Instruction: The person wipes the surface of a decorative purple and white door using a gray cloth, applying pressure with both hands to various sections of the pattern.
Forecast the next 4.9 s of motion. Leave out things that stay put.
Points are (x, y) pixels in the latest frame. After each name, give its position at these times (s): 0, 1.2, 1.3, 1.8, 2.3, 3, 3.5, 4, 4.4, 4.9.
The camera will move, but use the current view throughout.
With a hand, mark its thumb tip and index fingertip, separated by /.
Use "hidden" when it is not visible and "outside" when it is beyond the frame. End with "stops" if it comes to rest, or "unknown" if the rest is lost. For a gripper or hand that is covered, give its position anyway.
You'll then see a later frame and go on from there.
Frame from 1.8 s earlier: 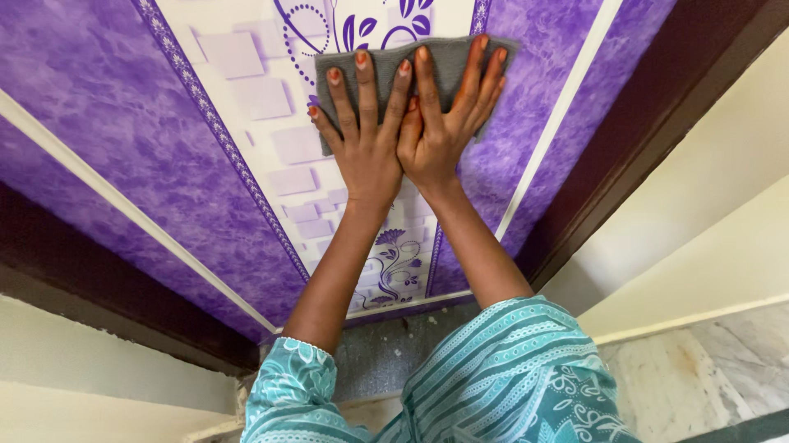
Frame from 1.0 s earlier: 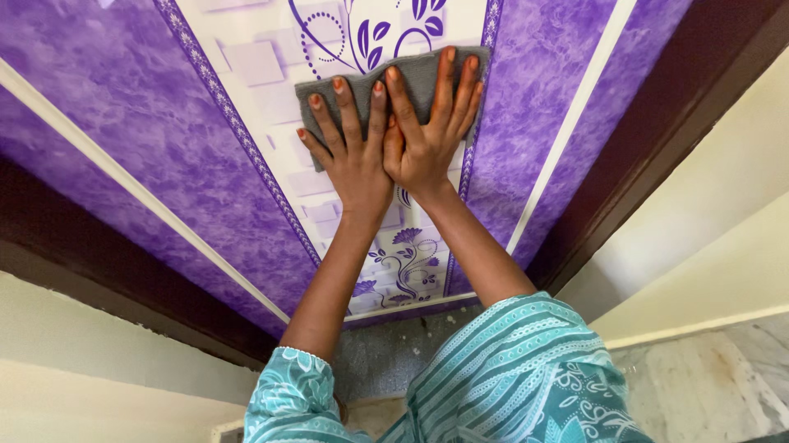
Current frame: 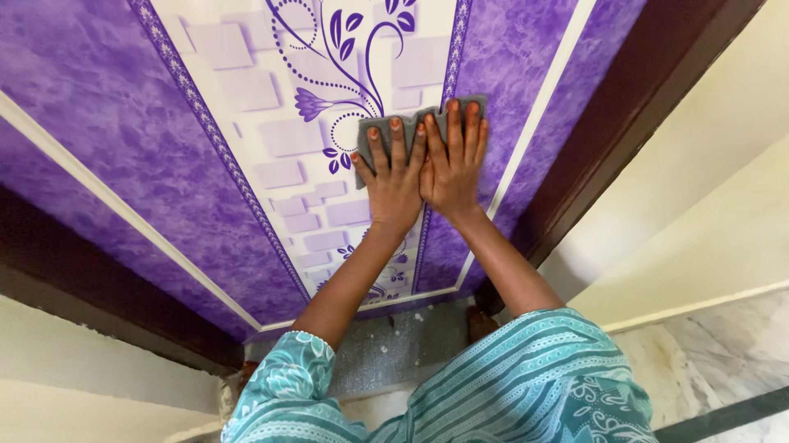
gray cloth: (420, 138) (304, 144) (288, 147) (234, 178) (277, 186) (428, 147) (436, 203) (388, 197) (346, 101) (337, 109)
left hand: (421, 159)/(419, 127) (297, 160)/(287, 128) (285, 162)/(273, 130) (253, 191)/(205, 174) (296, 197)/(250, 180) (425, 166)/(420, 135) (429, 224)/(444, 195) (377, 218)/(385, 187) (343, 120)/(327, 80) (342, 123)/(327, 91)
right hand: (430, 149)/(429, 113) (297, 155)/(301, 114) (285, 157)/(285, 116) (234, 192)/(214, 157) (281, 202)/(257, 173) (427, 158)/(431, 119) (430, 211)/(456, 186) (383, 207)/(396, 179) (356, 108)/(353, 65) (352, 113)/(358, 72)

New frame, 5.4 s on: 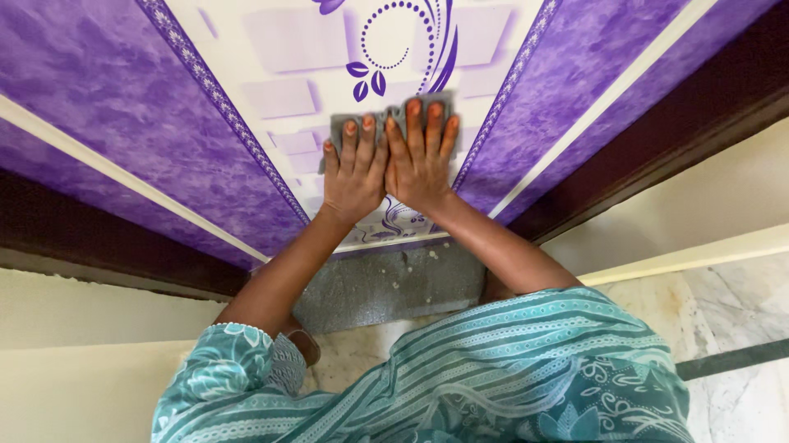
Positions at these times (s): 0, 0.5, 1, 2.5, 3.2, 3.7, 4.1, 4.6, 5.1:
gray cloth: (392, 133) (386, 181) outside (232, 180) (392, 111) (283, 27) (284, 128) (361, 168) (454, 68)
left hand: (382, 161)/(380, 128) (364, 210)/(376, 183) (273, 4)/outside (286, 207)/(277, 161) (422, 164)/(444, 109) (381, 89)/outside (342, 170)/(324, 119) (384, 209)/(400, 172) (491, 128)/(515, 54)
right hand: (390, 151)/(395, 120) (373, 206)/(386, 171) (374, 70)/outside (460, 270)/(445, 255) (414, 281)/(405, 273) (405, 281)/(400, 268) (435, 268)/(415, 243) (424, 263)/(407, 238) (413, 256)/(395, 235)

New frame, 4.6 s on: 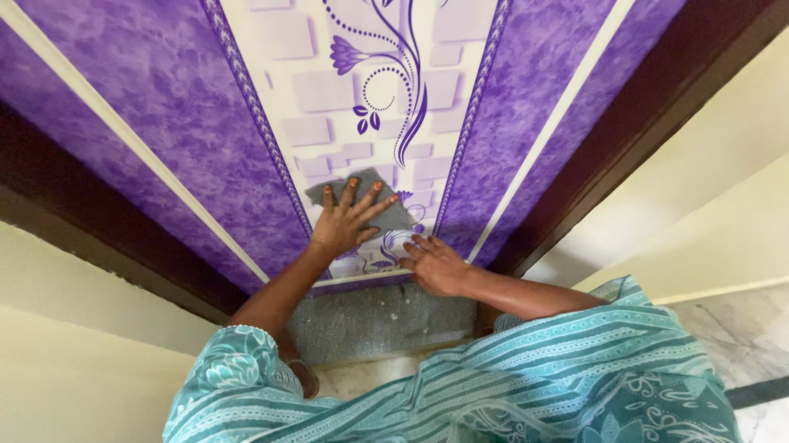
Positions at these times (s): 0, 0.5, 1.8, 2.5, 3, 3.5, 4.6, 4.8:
gray cloth: (360, 201) (424, 117) (193, 143) (292, 221) (452, 197) (490, 137) (361, 22) (390, 13)
left hand: (380, 236)/(392, 202) (457, 160)/(465, 104) (262, 177)/(212, 131) (314, 251)/(324, 219) (441, 212)/(482, 199) (501, 178)/(527, 131) (395, 34)/outside (415, 27)/outside
right hand: (415, 279)/(400, 259) (405, 272)/(389, 256) (430, 255)/(416, 234) (465, 264)/(451, 242) (449, 288)/(452, 279) (422, 285)/(419, 277) (402, 56)/(402, 12) (420, 32)/outside

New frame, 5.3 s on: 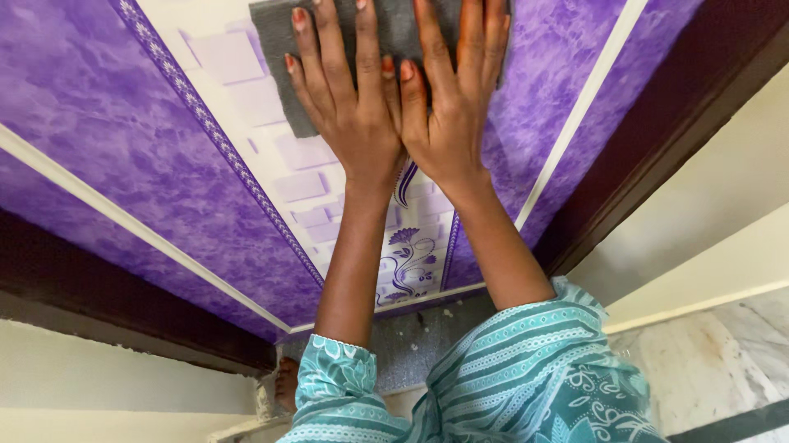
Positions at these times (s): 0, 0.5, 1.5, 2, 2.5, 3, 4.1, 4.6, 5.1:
gray cloth: (382, 52) (383, 64) (395, 96) (400, 138) (404, 95) (463, 90) (486, 83) (422, 81) (351, 94)
left hand: (388, 60)/(360, 11) (393, 65)/(362, 17) (390, 105)/(362, 63) (398, 148)/(382, 114) (405, 105)/(379, 65) (463, 102)/(442, 63) (484, 91)/(479, 42) (417, 89)/(400, 41) (346, 107)/(315, 63)
right hand: (408, 63)/(423, 2) (409, 65)/(419, 2) (409, 107)/(419, 49) (409, 152)/(409, 107) (418, 103)/(418, 50) (477, 98)/(484, 47) (500, 88)/(559, 34) (436, 87)/(483, 30) (362, 102)/(388, 38)

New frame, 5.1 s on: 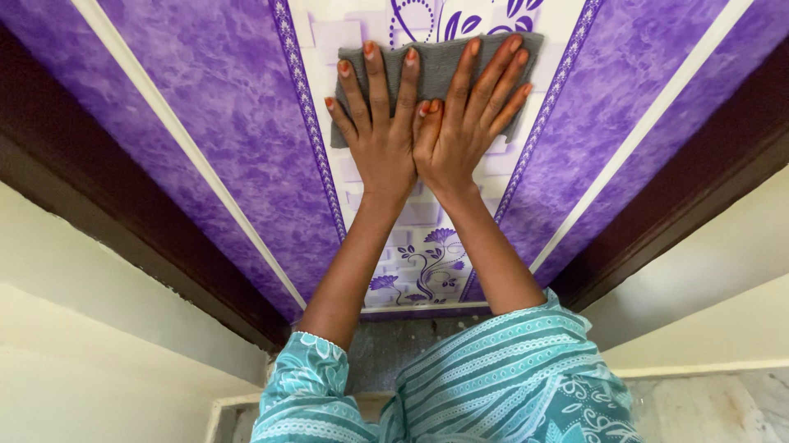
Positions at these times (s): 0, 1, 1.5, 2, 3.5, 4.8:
gray cloth: (432, 89) (494, 113) (570, 126) (583, 133) (314, 116) (342, 182)
left hand: (423, 99)/(408, 58) (490, 121)/(481, 83) (570, 137)/(577, 99) (585, 146)/(604, 105) (312, 125)/(258, 97) (342, 196)/(315, 167)
right hand: (440, 96)/(477, 46) (505, 122)/(529, 78) (584, 137)/(623, 93) (594, 143)/(663, 118) (320, 127)/(341, 81) (346, 204)/(338, 171)

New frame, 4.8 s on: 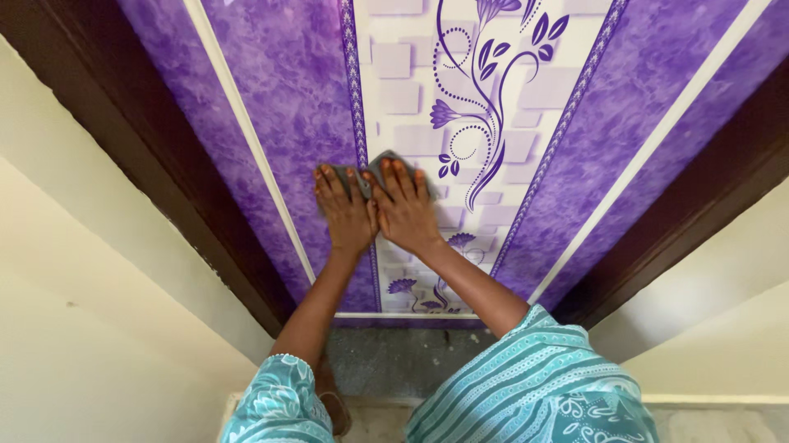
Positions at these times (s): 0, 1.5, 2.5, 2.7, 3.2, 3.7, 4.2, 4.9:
gray cloth: (372, 182) (438, 223) (415, 128) (411, 121) (410, 117) (395, 159) (408, 238) (479, 255)
left hand: (371, 196)/(348, 168) (434, 235)/(433, 213) (413, 140)/(397, 105) (409, 127)/(386, 93) (406, 132)/(385, 95) (390, 167)/(370, 138) (406, 245)/(395, 219) (479, 274)/(479, 247)
right hand: (376, 202)/(370, 171) (440, 236)/(445, 212) (418, 143)/(431, 104) (420, 128)/(437, 91) (421, 138)/(436, 102) (398, 169)/(413, 138) (405, 249)/(404, 225) (471, 269)/(484, 244)

